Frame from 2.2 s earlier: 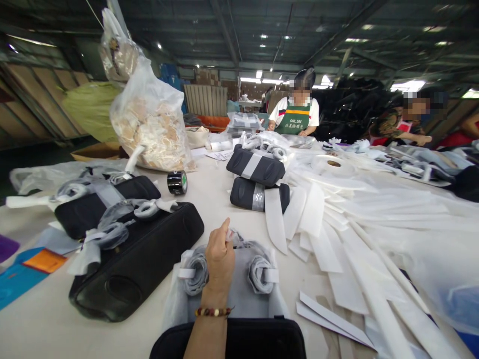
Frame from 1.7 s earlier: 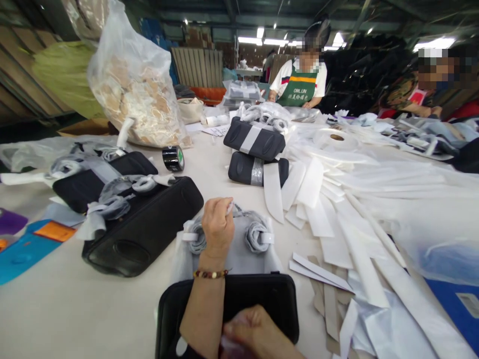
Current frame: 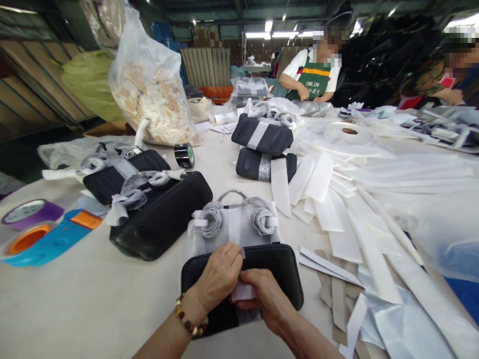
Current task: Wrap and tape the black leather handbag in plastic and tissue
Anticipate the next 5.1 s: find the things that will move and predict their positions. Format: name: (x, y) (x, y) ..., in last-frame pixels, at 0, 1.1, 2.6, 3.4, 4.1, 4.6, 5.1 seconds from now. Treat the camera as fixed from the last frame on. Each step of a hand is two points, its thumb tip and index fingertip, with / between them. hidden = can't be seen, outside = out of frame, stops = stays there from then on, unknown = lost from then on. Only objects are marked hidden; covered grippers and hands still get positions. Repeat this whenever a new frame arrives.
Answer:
left hand: (238, 259)/(243, 261) (240, 271)/(242, 280) (236, 263)/(240, 271) (234, 272)/(241, 273) (243, 310)/(248, 283) (253, 298)/(249, 275) (254, 298)/(251, 277)
right hand: (237, 274)/(231, 286) (246, 289)/(250, 304) unknown

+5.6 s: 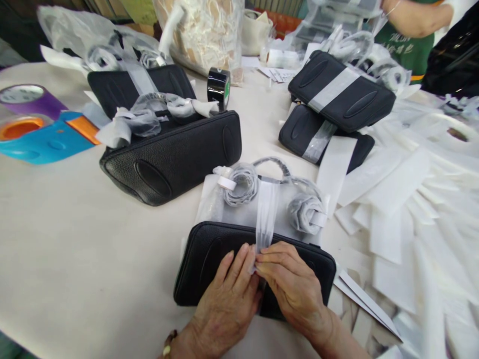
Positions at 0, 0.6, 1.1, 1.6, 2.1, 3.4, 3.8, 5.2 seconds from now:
left hand: (262, 290)/(262, 265) (262, 287)/(258, 266) (262, 287)/(258, 262) (251, 289)/(256, 278) (245, 299)/(255, 285) (252, 298)/(260, 281) (250, 297)/(260, 279) unknown
right hand: (264, 268)/(251, 272) (267, 268)/(260, 273) (262, 266)/(252, 269) (260, 278)/(248, 270) (262, 288)/(249, 274) (280, 274)/(261, 261) (287, 274)/(266, 257) outside

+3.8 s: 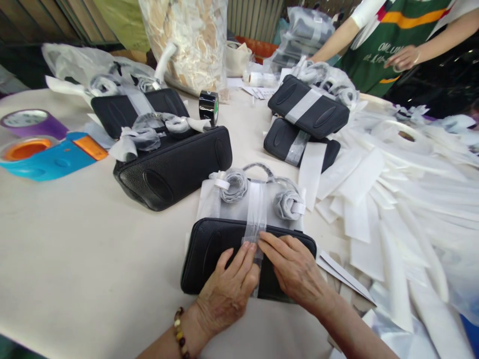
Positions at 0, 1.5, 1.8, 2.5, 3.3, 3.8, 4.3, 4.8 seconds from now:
piece of clear tape: hidden outside outside outside (255, 252) (254, 254) (255, 257) (259, 262)
right hand: (277, 255)/(260, 244) outside outside outside (256, 247)/(257, 264) (255, 248)/(257, 268) (257, 250)/(257, 269) (257, 260)/(255, 269)

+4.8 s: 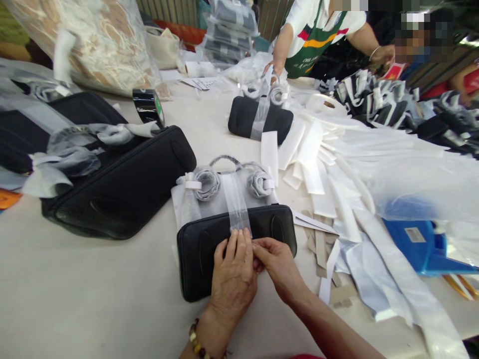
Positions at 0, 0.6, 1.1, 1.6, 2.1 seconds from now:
piece of clear tape: (250, 243) (250, 248) (252, 254) (248, 244) (245, 234)
right hand: (248, 243)/(248, 251) (254, 246)/(260, 243) (257, 256)/(258, 250) (263, 266)/(250, 245) (261, 252)/(246, 235)

